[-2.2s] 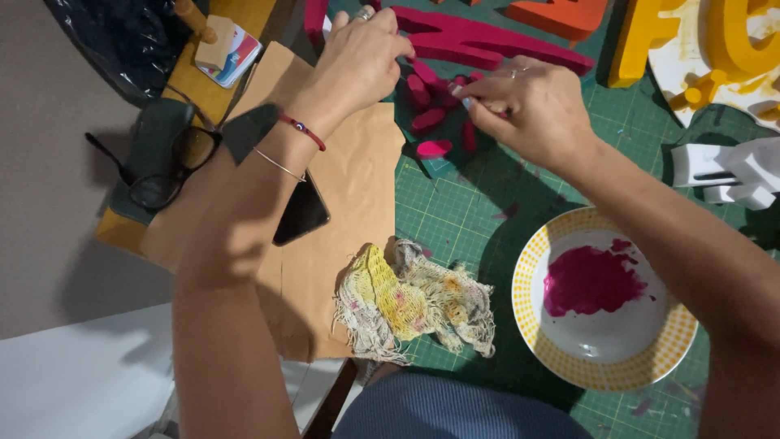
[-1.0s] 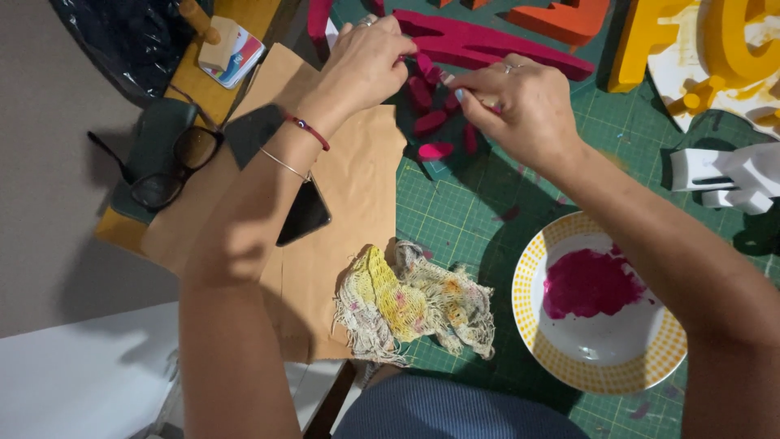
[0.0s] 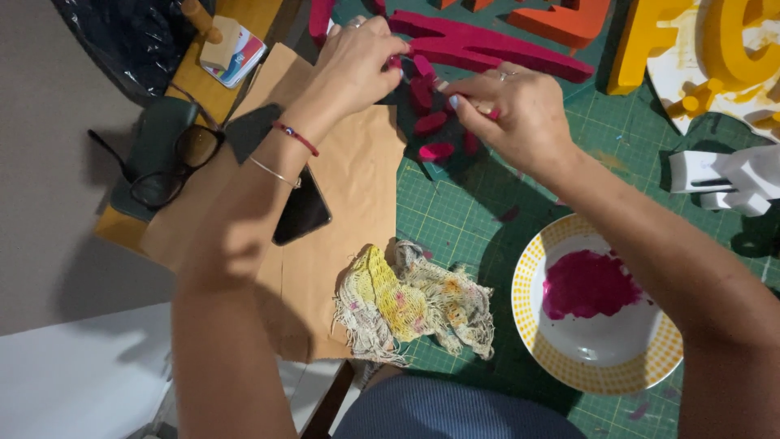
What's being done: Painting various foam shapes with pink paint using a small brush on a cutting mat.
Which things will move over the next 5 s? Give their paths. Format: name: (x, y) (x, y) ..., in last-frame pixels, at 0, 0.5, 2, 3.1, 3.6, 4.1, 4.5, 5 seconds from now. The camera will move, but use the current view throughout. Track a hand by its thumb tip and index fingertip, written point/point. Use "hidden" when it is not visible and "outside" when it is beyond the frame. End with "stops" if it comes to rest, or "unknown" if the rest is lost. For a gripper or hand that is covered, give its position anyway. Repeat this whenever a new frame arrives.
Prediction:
small wooden-handled paintbrush: (466, 99) (453, 109) (457, 90) (492, 94) (482, 92) (454, 67) (474, 66) (470, 69)
small pink oval foam piece: hidden hidden (397, 70) (394, 60) (393, 63) (394, 63) (394, 58) (392, 46)
left hand: (399, 66)/(406, 44) (392, 81)/(409, 74) (390, 87)/(399, 62) (390, 82)/(399, 79) (381, 74)/(390, 69) (381, 72)/(379, 36) (391, 78)/(387, 39) (390, 67)/(381, 27)
right hand: (455, 95)/(444, 87) (441, 110)/(435, 100) (447, 90)/(435, 88) (484, 96)/(476, 92) (473, 93)/(460, 92) (439, 63)/(429, 56) (461, 64)/(454, 55) (461, 68)/(453, 61)

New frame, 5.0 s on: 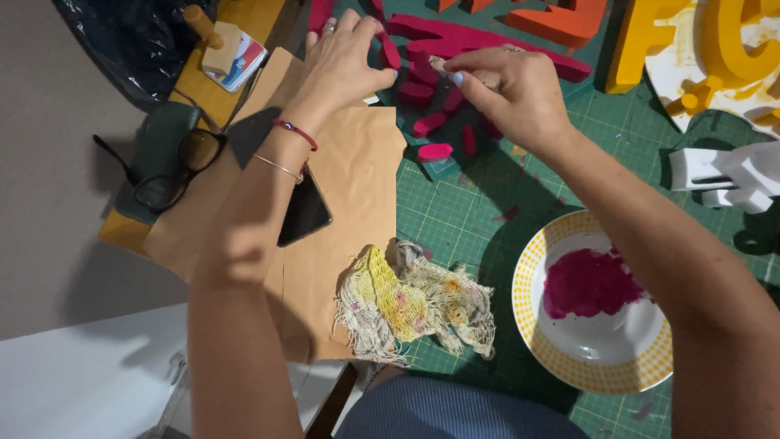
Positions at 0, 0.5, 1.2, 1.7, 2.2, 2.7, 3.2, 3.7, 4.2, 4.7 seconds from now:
small wooden-handled paintbrush: (466, 73) (460, 61) (487, 41) (496, 26) (489, 38) (482, 51) (485, 38) (489, 48) (535, 50) (494, 44)
small pink oval foam piece: (390, 51) (388, 34) (400, 44) (407, 51) (406, 51) (409, 49) (414, 52) (411, 52) (378, 37) (381, 50)
left hand: (389, 72)/(379, 33) (396, 58)/(375, 10) (402, 66)/(388, 17) (406, 74)/(392, 22) (405, 73)/(391, 20) (409, 72)/(393, 21) (414, 74)/(400, 24) (412, 72)/(395, 22) (384, 58)/(365, 24) (384, 66)/(373, 42)
right hand: (457, 72)/(450, 65) (455, 64)/(443, 50) (521, 13)/(482, 41) outside/(495, 25) (529, 9)/(488, 32) (516, 25)/(480, 43) (522, 11)/(483, 35) (522, 22)/(487, 43) (572, 26)/(531, 50) (510, 33)/(486, 40)

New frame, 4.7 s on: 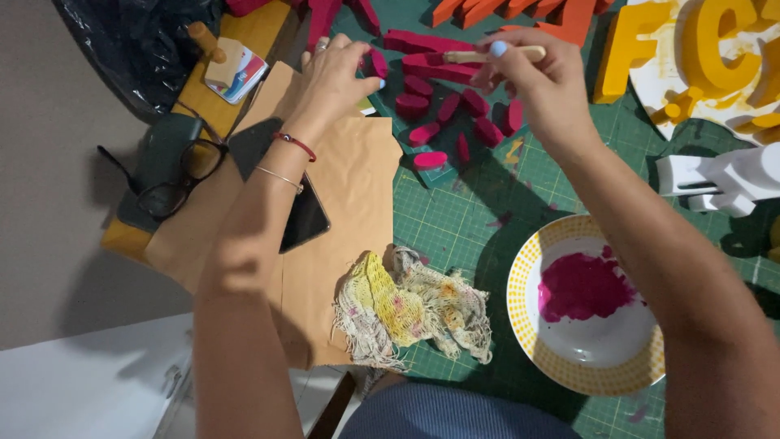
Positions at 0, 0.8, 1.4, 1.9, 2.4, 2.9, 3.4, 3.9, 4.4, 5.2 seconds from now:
small wooden-handled paintbrush: (484, 56) (434, 74) (412, 82) (416, 86) (422, 97) (444, 101) (471, 101) (507, 99) (575, 114) (576, 38)
left hand: (379, 79)/(368, 55) (375, 82)/(364, 65) (369, 85)/(358, 44) (357, 63)/(362, 48) (355, 64)/(363, 54) (359, 66)/(364, 53) (364, 66)/(356, 52) (366, 64)/(356, 53) (361, 47)/(356, 44) (370, 48)/(369, 35)
right hand: (498, 46)/(476, 52) (430, 73)/(413, 71) (413, 87)/(396, 79) (418, 93)/(401, 84) (425, 103)/(404, 97) (444, 104)/(424, 98) (480, 108)/(459, 100) (515, 109)/(499, 101) (577, 107)/(571, 113) (557, 73)/(560, 57)

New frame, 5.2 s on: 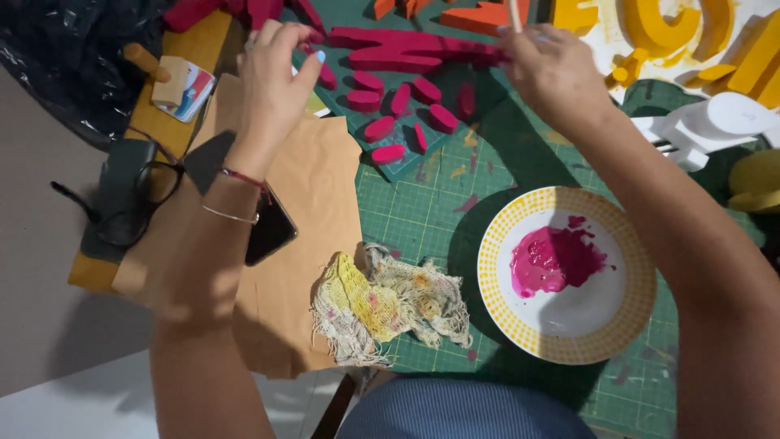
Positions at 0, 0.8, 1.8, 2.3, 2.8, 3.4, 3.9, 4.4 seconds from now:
small wooden-handled paintbrush: (516, 17) outside (670, 197) (684, 230) hidden hidden hidden hidden
long pink zigzag foam shape: (414, 50) (397, 2) (541, 172) (509, 181) (506, 168) (516, 176) (508, 177) (500, 156)
left hand: (314, 52)/(312, 39) (324, 70)/(324, 54) (537, 219)/(537, 160) (498, 204)/(492, 154) (497, 213)/(498, 169) (500, 213)/(509, 170) (500, 210)/(507, 169) (496, 194)/(469, 196)
right hand: (503, 54)/(503, 38) (487, 26)/(479, 12) (609, 254)/(620, 240) (598, 293)/(628, 253) outside outside outside unknown

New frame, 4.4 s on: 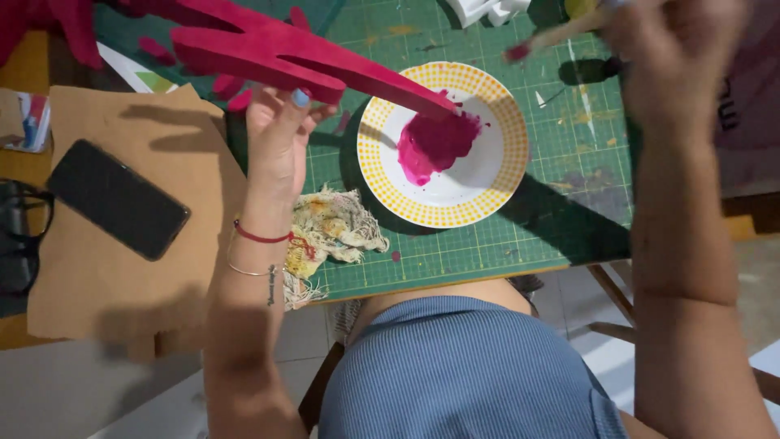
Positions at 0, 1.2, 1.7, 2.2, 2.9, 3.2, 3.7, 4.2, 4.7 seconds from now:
small wooden-handled paintbrush: hidden (501, 106) (499, 110) (483, 112) (458, 127) (460, 130) (462, 131) (479, 115) (499, 101)
long pink zigzag foam shape: (292, 51) (295, 61) (298, 62) (297, 63) (289, 58) (288, 66) (287, 62) (303, 76) (324, 89)
left hand: (310, 92)/(300, 108) (317, 96)/(307, 117) (314, 95)/(300, 91) (315, 96)/(299, 91) (318, 100)/(313, 81) (323, 108)/(321, 90) (311, 105)/(299, 132) (316, 120)/(320, 102) (293, 121)/(318, 74)

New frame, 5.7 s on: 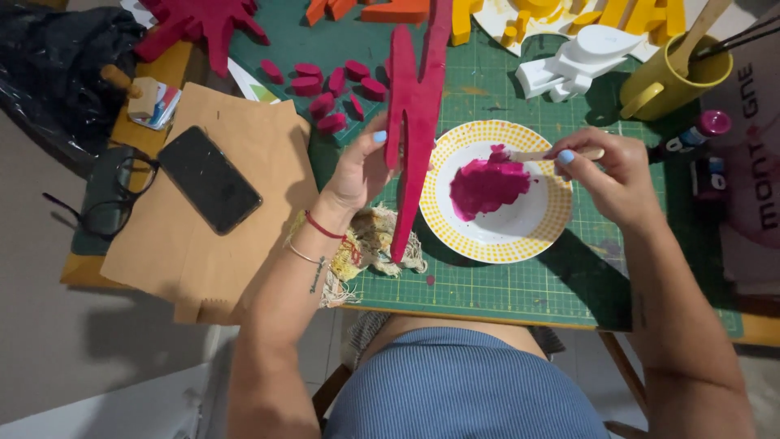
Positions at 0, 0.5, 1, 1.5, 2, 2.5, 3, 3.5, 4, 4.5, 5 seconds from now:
small wooden-handled paintbrush: (546, 155) (515, 172) (545, 152) (566, 123) (605, 117) (575, 128) (576, 138) (578, 133) (557, 135) (536, 153) (519, 166)
long pink zigzag foam shape: (419, 112) (426, 113) (413, 121) (423, 128) (447, 141) (450, 151) (451, 160) (449, 154) stops
left hand: (387, 133)/(410, 109) (394, 135)/(411, 112) (380, 128)/(425, 127) (389, 135)/(434, 138) (418, 154)/(443, 138) (421, 159)/(447, 144) (424, 165)/(451, 154) (421, 159)/(446, 148) (424, 164)/(445, 151) stops
right hand: (561, 151)/(553, 156) (530, 168)/(520, 164) (569, 149)/(556, 151) (597, 132)/(583, 117) (646, 126)/(634, 117) (609, 136)/(597, 128) (609, 141)/(593, 135) (610, 162)/(589, 160) (567, 178)/(553, 169) (560, 184)/(541, 174) (545, 195)/(526, 190)

